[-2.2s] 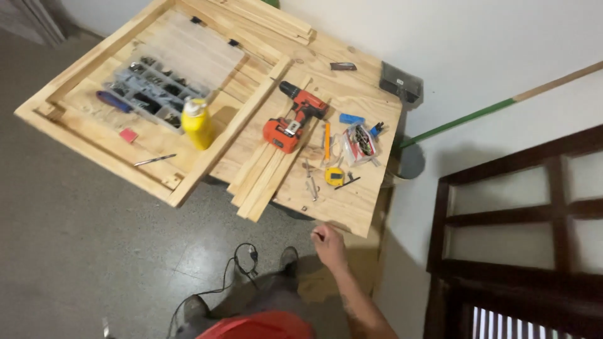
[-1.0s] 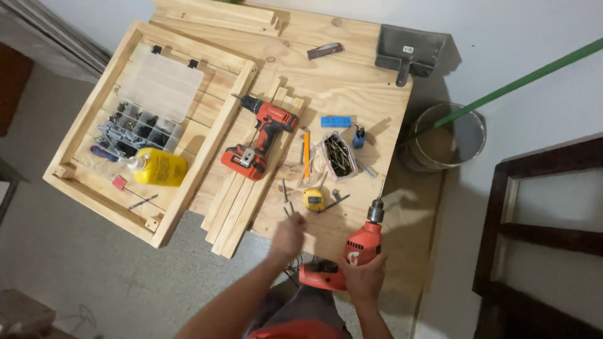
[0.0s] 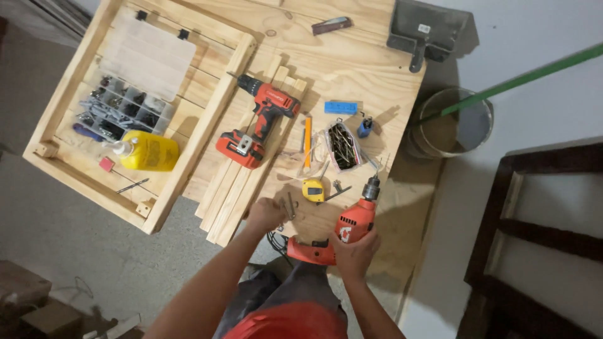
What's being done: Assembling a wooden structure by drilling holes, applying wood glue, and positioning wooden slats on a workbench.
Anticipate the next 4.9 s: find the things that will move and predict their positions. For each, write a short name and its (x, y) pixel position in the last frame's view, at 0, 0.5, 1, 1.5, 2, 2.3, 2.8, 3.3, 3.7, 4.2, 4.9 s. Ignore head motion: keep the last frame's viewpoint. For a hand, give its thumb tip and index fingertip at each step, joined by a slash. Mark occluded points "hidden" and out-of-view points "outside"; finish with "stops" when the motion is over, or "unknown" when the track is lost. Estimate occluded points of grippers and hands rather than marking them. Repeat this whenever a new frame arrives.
long silver bolt: (291, 204) (288, 200) (259, 243) (254, 266) (247, 278) (249, 283) (244, 282) (217, 295) (191, 301) (154, 271) (110, 236)
long silver bolt: (285, 209) (281, 222) (274, 239) (265, 263) (261, 267) (263, 270) (256, 272) (230, 285) (217, 288) (191, 261) (133, 264)
left hand: (283, 208)/(276, 217) (289, 205)/(278, 206) (272, 251)/(262, 258) (275, 265)/(266, 270) (270, 274)/(263, 277) (273, 283)/(266, 283) (267, 283)/(260, 283) (249, 293)/(235, 296) (233, 294)/(219, 296) (207, 268)/(192, 269) (146, 258)/(135, 266)
right hand: (334, 234)/(370, 225) (329, 232)/(371, 222) (344, 236)/(377, 226) (262, 296)/(266, 214) (258, 299)/(259, 219) (259, 302)/(262, 223) (258, 298)/(256, 239) (244, 310)/(226, 270) (224, 311)/(204, 278) (183, 283)/(186, 257) (142, 233)/(158, 226)

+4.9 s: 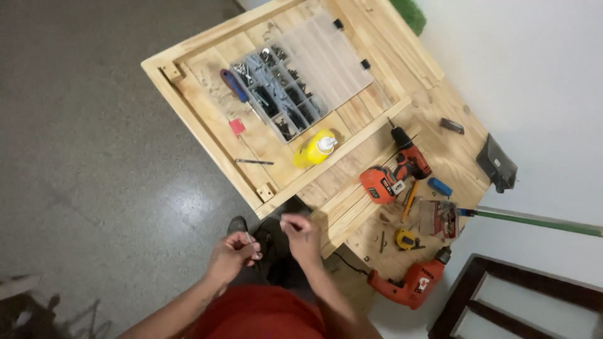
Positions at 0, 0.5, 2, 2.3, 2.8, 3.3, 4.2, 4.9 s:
long silver bolt: (281, 219) (273, 202) stops
long silver bolt: (251, 247) (216, 254) hidden hidden hidden hidden hidden hidden
left hand: (258, 244)/(249, 248) (223, 255)/(216, 260) (177, 292)/(181, 282) (168, 306)/(165, 300) (181, 290)/(183, 285) (172, 297)/(174, 298) (191, 285)/(191, 278) (185, 298)/(185, 292)
right hand: (281, 222)/(281, 217) (274, 210)/(275, 208) (277, 211)/(274, 203) (275, 210)/(274, 203) (270, 214)/(273, 202) (270, 212)/(277, 203) (270, 216)/(278, 207) (272, 224)/(284, 209)

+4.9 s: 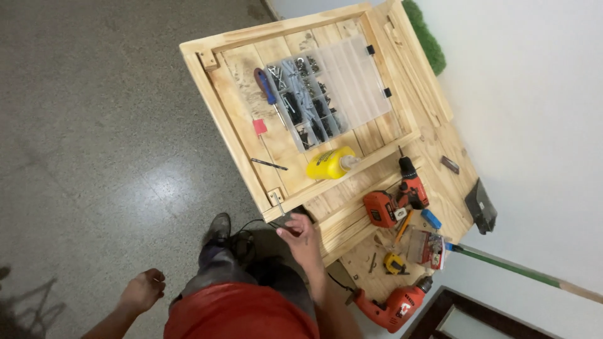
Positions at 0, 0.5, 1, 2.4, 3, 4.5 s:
long silver bolt: (280, 207) (280, 207) (280, 207) (280, 207) (279, 211) (264, 185)
left hand: (164, 289)/(164, 282) (169, 278)/(169, 273) (172, 286)/(172, 276) (207, 266)/(203, 261) (260, 222)/(278, 218) (274, 185)/(269, 173)
right hand: (279, 229)/(290, 216) (252, 287)/(256, 297) (255, 287)/(268, 306) (261, 284)/(276, 303) (269, 284)/(271, 299) (319, 334)/outside

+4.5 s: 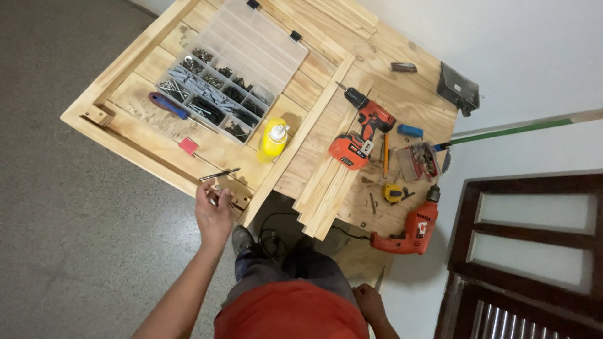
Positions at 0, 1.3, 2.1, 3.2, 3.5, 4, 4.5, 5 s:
long silver bolt: (215, 196) (244, 201) (233, 194) (233, 190) (230, 194) (226, 194) (269, 255) (329, 253)
left hand: (226, 190)/(216, 181) (233, 195)/(231, 205) (226, 185)/(219, 195) (226, 181)/(218, 197) (222, 190)/(229, 196) (233, 190)/(216, 176) (280, 256)/(279, 261) (337, 254)/(328, 265)
right hand: (355, 289)/(353, 297) (351, 288)/(353, 299) (352, 289)/(352, 299) (351, 287)/(353, 297) (352, 288)/(353, 298) (352, 288)/(351, 298) (326, 267)/(331, 270) (325, 266)/(320, 258)

